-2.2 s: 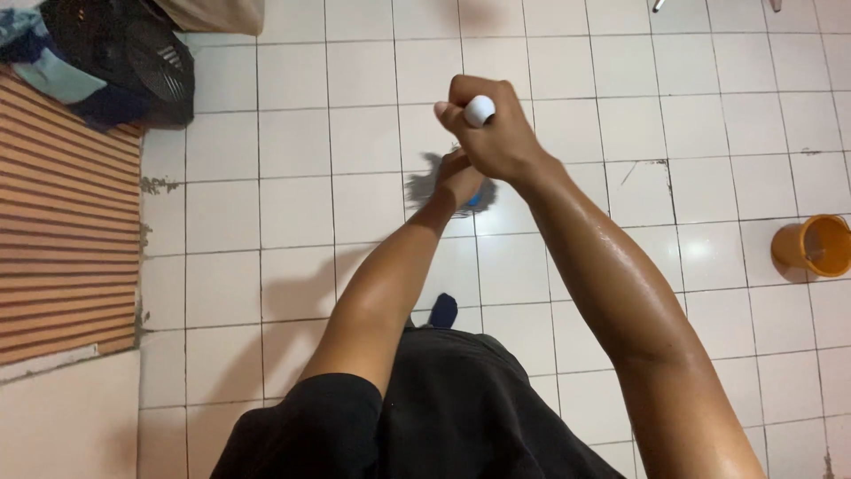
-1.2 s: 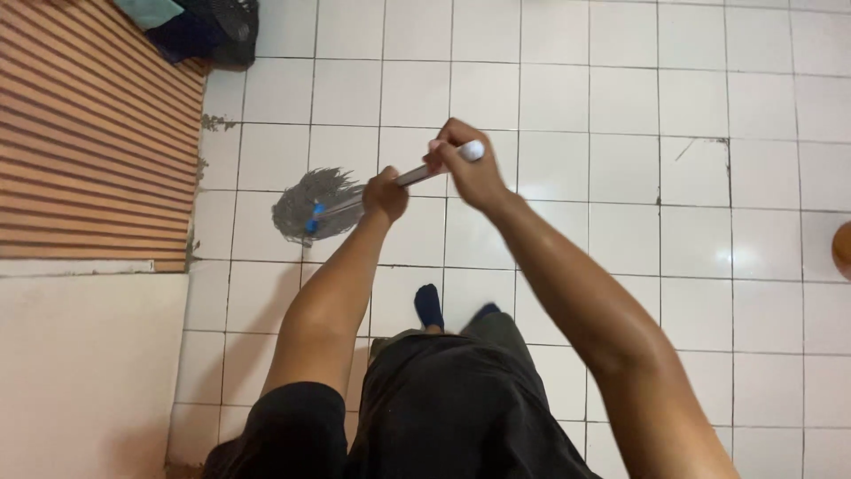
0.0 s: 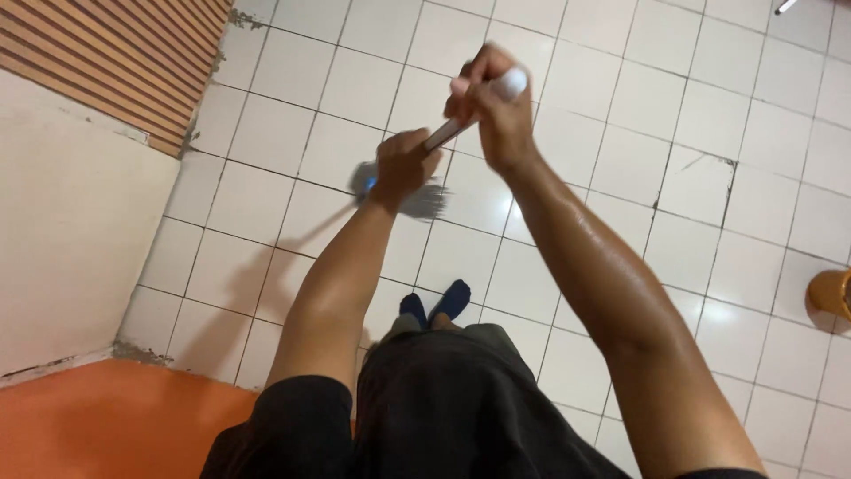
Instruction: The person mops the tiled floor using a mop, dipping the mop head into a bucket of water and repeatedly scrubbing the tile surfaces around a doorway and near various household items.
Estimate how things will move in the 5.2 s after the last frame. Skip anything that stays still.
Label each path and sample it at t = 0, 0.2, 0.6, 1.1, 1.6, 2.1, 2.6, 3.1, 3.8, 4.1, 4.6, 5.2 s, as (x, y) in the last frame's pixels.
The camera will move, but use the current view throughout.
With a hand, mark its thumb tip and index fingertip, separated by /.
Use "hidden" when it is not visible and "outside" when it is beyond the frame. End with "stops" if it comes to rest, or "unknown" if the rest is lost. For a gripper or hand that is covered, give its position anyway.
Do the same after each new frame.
string mop with white and blue handle: (428, 144) (356, 169) (414, 152) (424, 214) (374, 221) (455, 285) (379, 384) (404, 405) (352, 402) (374, 402) (415, 269) (411, 360)
left hand: (439, 153)/(426, 150) (390, 166)/(370, 152) (432, 162)/(422, 158) (444, 200)/(440, 191) (388, 189)/(376, 200) (453, 256)/(444, 260) (375, 328)/(367, 327) (405, 359)/(395, 369) (352, 341)/(332, 353) (367, 326)/(351, 341) (423, 219)/(409, 210) (405, 320)/(395, 322)
right hand: (459, 81)/(476, 93) (410, 126)/(421, 140) (393, 84)/(408, 105) (343, 134)/(374, 153) (366, 182)/(402, 193) (371, 287)/(417, 277) (375, 444)/(404, 414) (320, 457)/(357, 429) (340, 424)/(366, 411) (337, 378)/(369, 368) (393, 312)/(441, 297) (379, 383)/(411, 371)

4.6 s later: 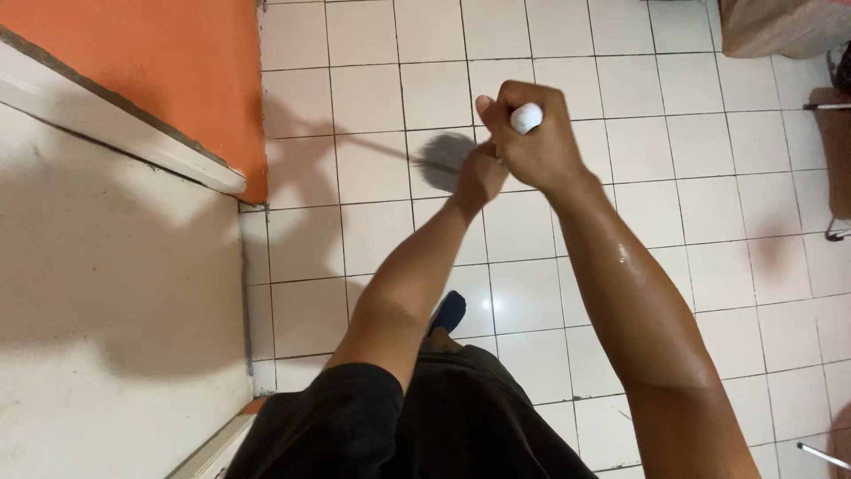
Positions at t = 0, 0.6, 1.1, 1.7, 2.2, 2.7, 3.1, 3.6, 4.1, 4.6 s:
string mop with white and blue handle: (485, 149) (410, 177) (353, 207) (597, 189) (550, 123) (628, 159) (634, 111) (702, 99) (811, 163) (810, 106)
left hand: (512, 157)/(510, 146) (421, 179)/(413, 174) (389, 189)/(380, 186) (591, 195)/(587, 184) (560, 151)/(547, 133) (634, 156)/(620, 146) (639, 125)/(627, 115) (694, 123)/(681, 120) (789, 167)/(773, 165) (772, 139)/(765, 134)
right hand: (482, 103)/(513, 136) (426, 110)/(445, 135) (415, 136)/(424, 156) (655, 103)/(665, 136) (601, 137)/(601, 155) (658, 17)/(666, 53) (709, 51)/(703, 78) (789, 44)/(792, 69) outside outside

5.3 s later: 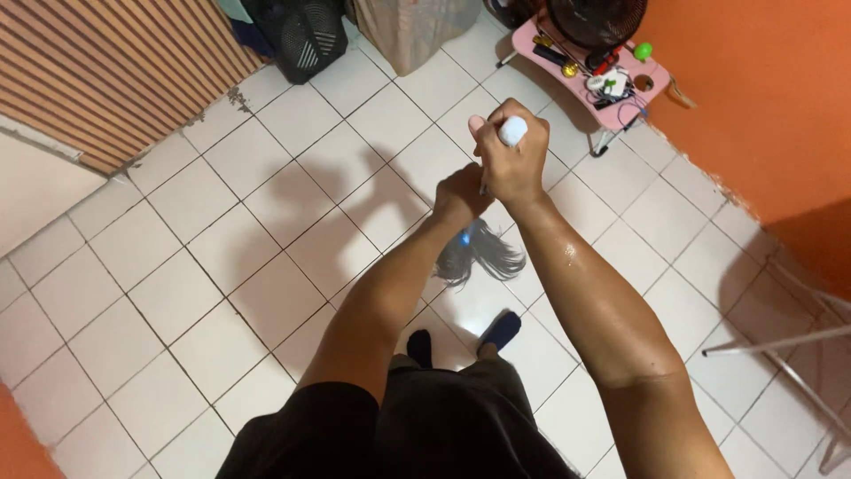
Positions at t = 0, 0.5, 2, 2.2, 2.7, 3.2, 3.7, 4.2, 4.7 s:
string mop with white and blue handle: (483, 193) (516, 133) (649, 44) (649, 52) outside (480, 40) (420, 131) (379, 254) (404, 424)
left hand: (493, 187)/(483, 183) (524, 136)/(511, 132) (637, 59)/(623, 52) (641, 61)/(619, 56) outside (472, 62)/(461, 51) (416, 133)/(402, 127) (370, 247)/(354, 250) (391, 404)/(379, 419)
right hand: (477, 121)/(490, 139) (567, 87)/(576, 109) outside outside outside outside (418, 26)/(430, 29) (336, 193)/(345, 192) outside

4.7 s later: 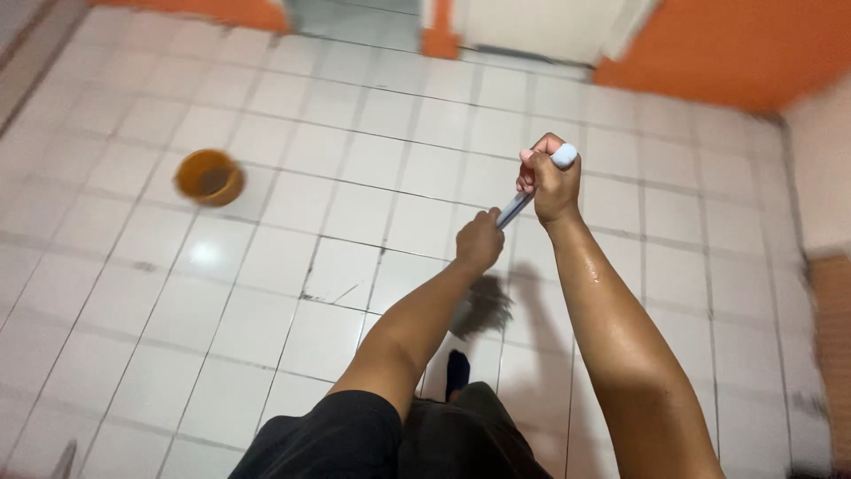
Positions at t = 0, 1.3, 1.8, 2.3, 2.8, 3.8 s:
string mop with white and blue handle: (503, 221) (248, 60) outside outside (83, 36) (16, 56)
left hand: (498, 233)/(497, 217) (267, 64)/(254, 74) outside outside (152, 82)/(142, 82) (120, 106)/(76, 109)
right hand: (527, 151)/(535, 164) outside/(210, 21) outside outside (108, 66)/(112, 58) (50, 83)/(48, 80)

